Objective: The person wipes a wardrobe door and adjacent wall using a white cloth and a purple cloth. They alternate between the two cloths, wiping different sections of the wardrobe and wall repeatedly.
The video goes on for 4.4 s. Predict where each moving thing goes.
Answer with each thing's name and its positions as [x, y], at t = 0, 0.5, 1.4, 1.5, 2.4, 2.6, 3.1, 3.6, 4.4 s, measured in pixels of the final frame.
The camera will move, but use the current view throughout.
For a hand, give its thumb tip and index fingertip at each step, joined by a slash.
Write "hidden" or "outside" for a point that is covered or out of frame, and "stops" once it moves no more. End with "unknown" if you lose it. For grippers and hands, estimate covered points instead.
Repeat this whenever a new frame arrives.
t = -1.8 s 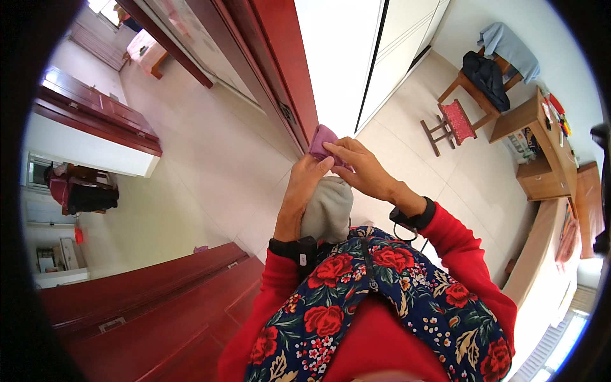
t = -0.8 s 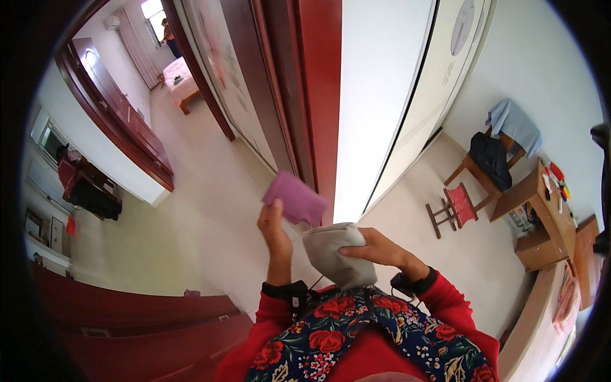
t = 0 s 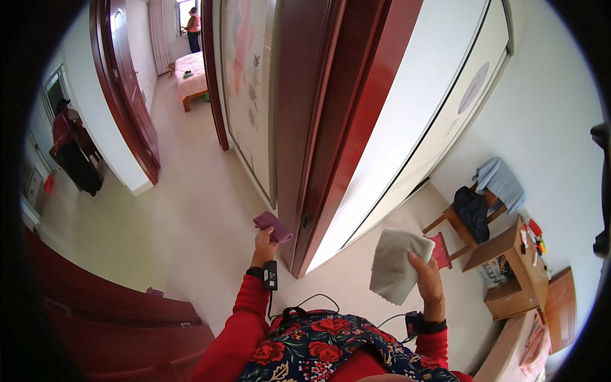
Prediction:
purple cloth: [274, 227] [284, 213] outside outside [275, 4] outside [282, 154] [268, 249] [229, 268]
grayish-white cloth: [398, 265] [403, 266] [405, 268] [404, 270] [393, 269] [402, 274] [434, 164] [361, 170] [289, 177]
left hand: [276, 232]/[270, 221] [284, 216]/[280, 206] outside outside [274, 6]/[271, 3] outside [275, 166]/[278, 154] [265, 249]/[264, 242] [230, 268]/[230, 260]
right hand: [413, 255]/[407, 245] [417, 258]/[412, 248] [421, 262]/[417, 250] [421, 264]/[416, 252] [408, 262]/[404, 249] [418, 266]/[414, 254] [451, 170]/[456, 155] unknown

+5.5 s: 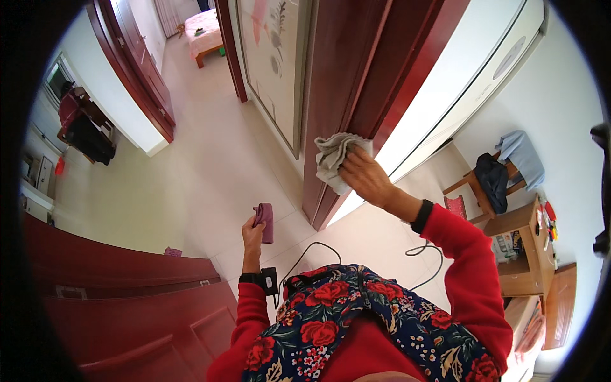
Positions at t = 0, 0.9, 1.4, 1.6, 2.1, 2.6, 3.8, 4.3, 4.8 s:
purple cloth: [264, 221] [278, 211] [268, 172] [279, 164] [276, 166] [262, 168] [252, 173] [260, 174] [248, 170]
grayish-white cloth: [340, 159] [376, 62] outside [378, 11] [335, 36] [323, 115] [315, 134] [319, 130] [315, 153]
left hand: [264, 222]/[264, 215] [278, 211]/[277, 202] [268, 171]/[271, 166] [279, 163]/[282, 158] [276, 165]/[279, 160] [261, 166]/[264, 162] [251, 170]/[254, 166] [257, 172]/[261, 167] [247, 168]/[250, 164]
right hand: [350, 172]/[343, 166] [394, 82]/[381, 71] [453, 13]/outside unknown

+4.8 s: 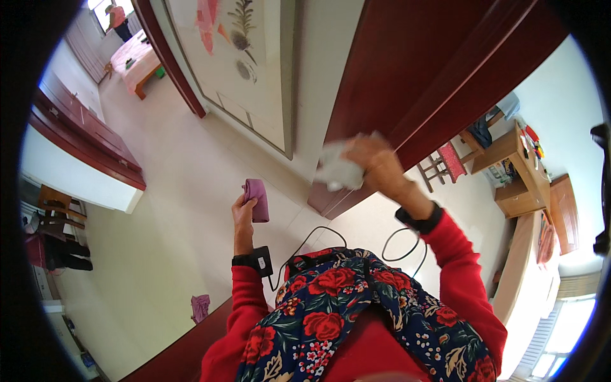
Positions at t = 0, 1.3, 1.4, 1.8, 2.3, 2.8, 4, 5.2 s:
purple cloth: [256, 199] [252, 203] [258, 200] [243, 212] [265, 185] [266, 177] [264, 189] [256, 196]
grayish-white cloth: [342, 165] [406, 34] [351, 56] [337, 178] [409, 160] [511, 158] [341, 106] [364, 147]
left hand: [254, 197]/[254, 191] [249, 203]/[248, 195] [255, 199]/[254, 192] [240, 212]/[238, 204] [260, 185]/[262, 178] [261, 192]/[262, 170] [262, 197]/[259, 183] [253, 197]/[251, 188]
right hand: [361, 164]/[344, 156] [402, 65]/[387, 33] [360, 89]/[345, 66] [340, 188]/[337, 187] [439, 165]/[432, 143] [530, 158]/[525, 147] [354, 135]/[342, 120] [365, 165]/[359, 154]

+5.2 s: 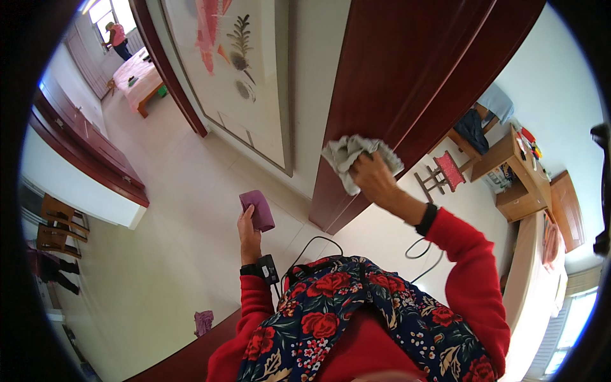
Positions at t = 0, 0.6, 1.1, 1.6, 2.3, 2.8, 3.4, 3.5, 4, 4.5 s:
purple cloth: [257, 210] [258, 208] [284, 138] [316, 94] [344, 125] [345, 126] [345, 129] [343, 128] [339, 142] [306, 142]
grayish-white cloth: [357, 159] [384, 162] [511, 138] [484, 75] [446, 136] hidden hidden hidden hidden [501, 76]
left hand: [254, 211]/[252, 203] [255, 210]/[248, 199] [281, 138]/[278, 128] [315, 97]/[306, 82] [344, 125]/[340, 112] [348, 125]/[343, 112] [345, 129]/[341, 114] [342, 129]/[340, 115] [336, 142]/[334, 127] [302, 139]/[297, 126]
right hand: [359, 177]/[353, 167] [421, 164]/[413, 142] [527, 143]/[539, 135] [466, 109]/[478, 76] [437, 143]/[452, 128] unknown

